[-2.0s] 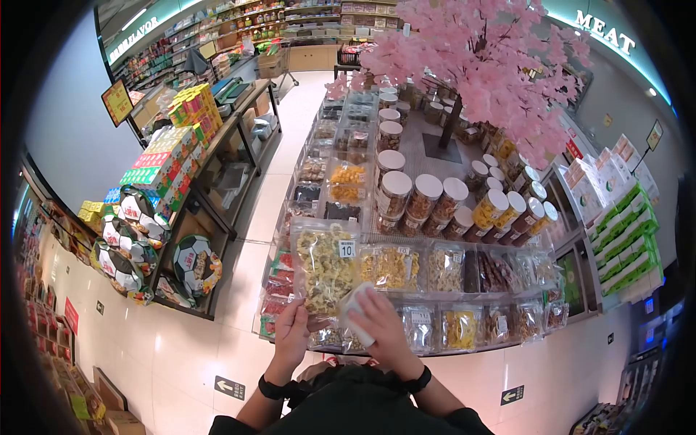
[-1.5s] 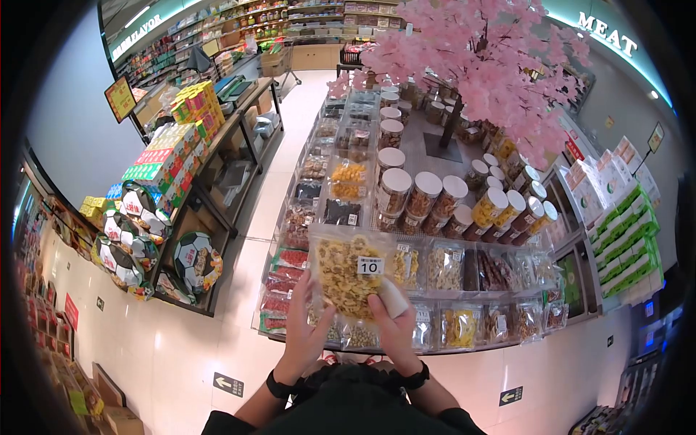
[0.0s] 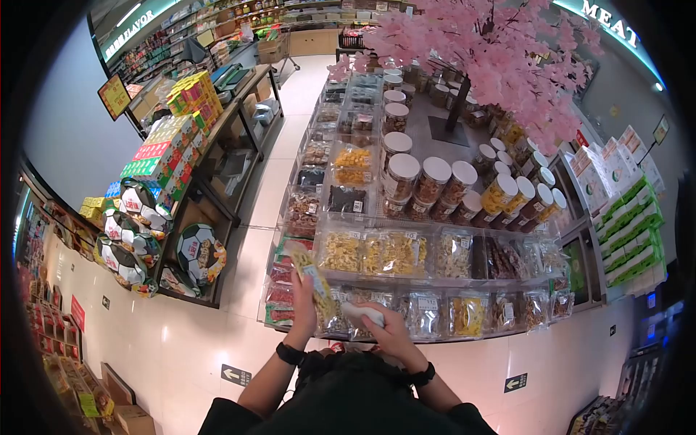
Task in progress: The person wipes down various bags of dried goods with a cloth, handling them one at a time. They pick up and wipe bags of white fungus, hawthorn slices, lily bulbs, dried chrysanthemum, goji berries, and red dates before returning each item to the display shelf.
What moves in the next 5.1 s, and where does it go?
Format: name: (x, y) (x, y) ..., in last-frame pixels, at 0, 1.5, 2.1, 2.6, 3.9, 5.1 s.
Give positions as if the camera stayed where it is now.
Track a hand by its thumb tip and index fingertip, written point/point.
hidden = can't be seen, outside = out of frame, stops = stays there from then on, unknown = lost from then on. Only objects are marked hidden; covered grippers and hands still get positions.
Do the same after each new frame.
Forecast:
white cloth: (362, 314) (295, 386) outside outside (261, 312) (236, 263)
clear bag of dried chrysanthemum: (315, 285) (329, 308) stops
clear bag of goji berries: (281, 295) (281, 295) (281, 295) (281, 295) (281, 295) (258, 234)
left hand: (305, 275)/(317, 268) (294, 353)/(296, 340) (297, 432)/(298, 425) outside (168, 320)/(169, 305) (229, 212)/(243, 209)
right hand: (365, 320)/(360, 307) (303, 346)/(288, 343) (306, 426)/(287, 422) outside (272, 297)/(262, 299) (247, 249)/(250, 249)

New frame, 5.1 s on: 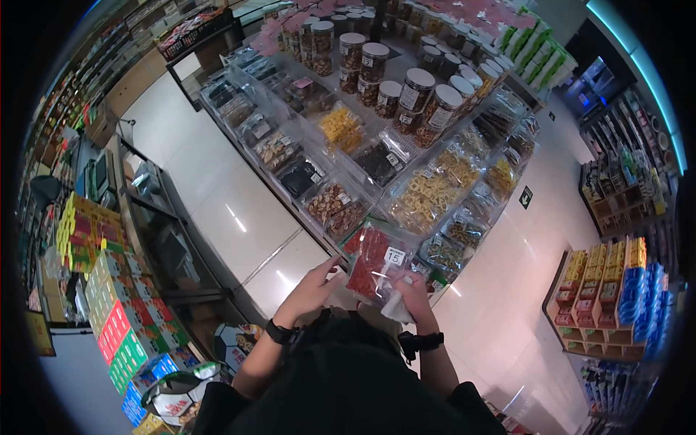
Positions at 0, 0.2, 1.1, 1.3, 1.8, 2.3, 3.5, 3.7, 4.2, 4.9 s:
white cloth: (399, 303) (363, 304) (378, 317) (309, 316) (308, 338) (333, 340) (292, 355) (329, 356) (304, 355) (331, 350)
clear bag of goji berries: (380, 261) (347, 262) (340, 288) (336, 279) (342, 301) (300, 291) (322, 298) (315, 314) (295, 295) (316, 290)
left hand: (343, 277)/(339, 259) (318, 256)/(330, 254) (303, 287)/(323, 275) (295, 298)/(314, 281) (298, 326)/(314, 314) (260, 303)/(279, 284) (271, 310)/(314, 311) (276, 322)/(317, 320) (253, 307)/(284, 285) (293, 343)/(282, 287)
right hand: (392, 282)/(391, 279) (359, 279)/(359, 279) (364, 320)/(382, 307) (304, 339)/(298, 319) (306, 361)/(297, 341) (333, 343)/(337, 324) (289, 370)/(279, 350) (312, 369)/(316, 350) (304, 373)/(294, 352) (310, 349)/(329, 334)

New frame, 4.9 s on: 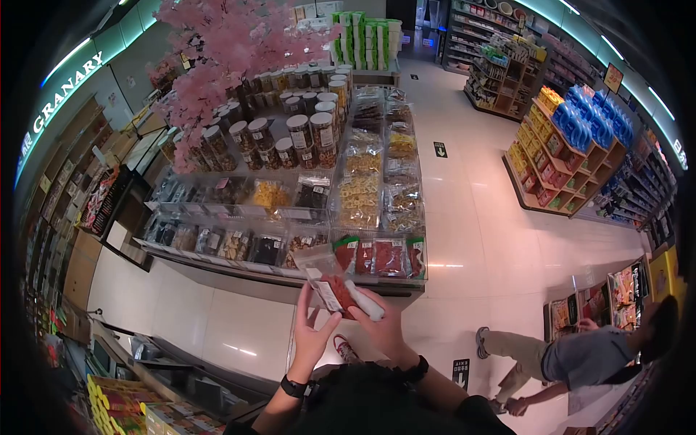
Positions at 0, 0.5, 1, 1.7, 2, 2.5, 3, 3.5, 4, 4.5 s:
white cloth: (365, 301) (330, 302) (357, 306) (375, 301) (391, 278) (433, 273) (453, 279) (390, 220) (323, 253) (308, 275)
clear bag of goji berries: (327, 282) (302, 286) (323, 288) (359, 286) (384, 263) (395, 256) stops
green-edged bag of goji berries: (345, 252) (345, 252) (345, 252) (345, 252) (345, 252) (345, 252) (354, 182) (333, 149) (237, 161) (213, 152)
left hand: (337, 315)/(301, 285) (289, 294)/(304, 282) (316, 292)/(317, 282) (323, 297)/(321, 288) (329, 294)/(329, 286) (359, 255)/(349, 243) (343, 250)/(340, 250) (333, 233)/(336, 227) (298, 241)/(301, 231) (294, 247)/(298, 238)
right hand: (352, 312)/(356, 292) (346, 318)/(327, 297) (348, 297)/(348, 292) (361, 294)/(363, 292) (384, 270)/(387, 271) (429, 262)/(434, 260) (453, 266)/(455, 268) (389, 229)/(392, 213) (327, 264)/(321, 243) (310, 286)/(302, 266)

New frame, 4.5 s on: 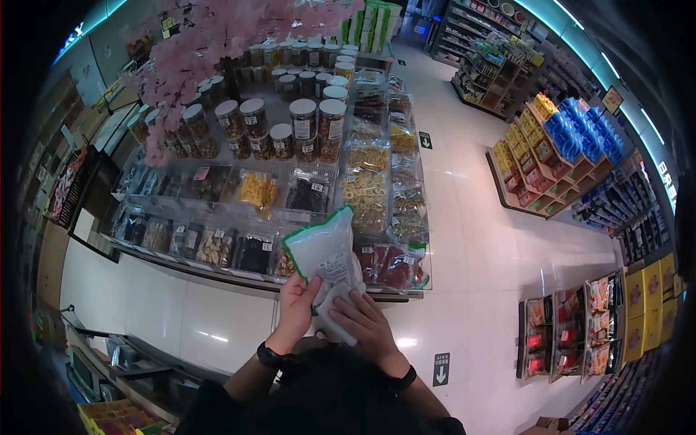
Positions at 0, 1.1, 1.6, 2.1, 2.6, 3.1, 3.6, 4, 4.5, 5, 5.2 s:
white cloth: (341, 316) (360, 295) (362, 294) (366, 286) (400, 301) (421, 293) (416, 281) (396, 273) (351, 283) (344, 310) (351, 318)
green-edged bag of goji berries: (325, 261) (353, 249) (358, 260) (362, 279) (345, 276) (364, 263) (344, 261) stops
clear bag of sliced red dates: (285, 262) (285, 262) (285, 262) (285, 262) (285, 262) (285, 262) (285, 262) (285, 262) (285, 262) (299, 255) (300, 255)
left hand: (320, 281)/(324, 269) (323, 255)/(373, 255) (329, 256)/(370, 258) (341, 265)/(371, 268) (355, 279)/(350, 263) (358, 274)/(350, 258) (348, 291)/(341, 279) (303, 275)/(291, 267) (298, 259)/(288, 256) (295, 256)/(281, 249) (295, 259)/(286, 253)
right hand: (343, 327)/(335, 308) (362, 310)/(357, 289) (365, 310)/(356, 286) (368, 305)/(362, 278) (401, 306)/(403, 292) (422, 284)/(422, 280) (413, 274)/(412, 270) (393, 272)/(392, 268) (353, 280)/(352, 272) (351, 305)/(349, 293) (358, 314)/(356, 301)

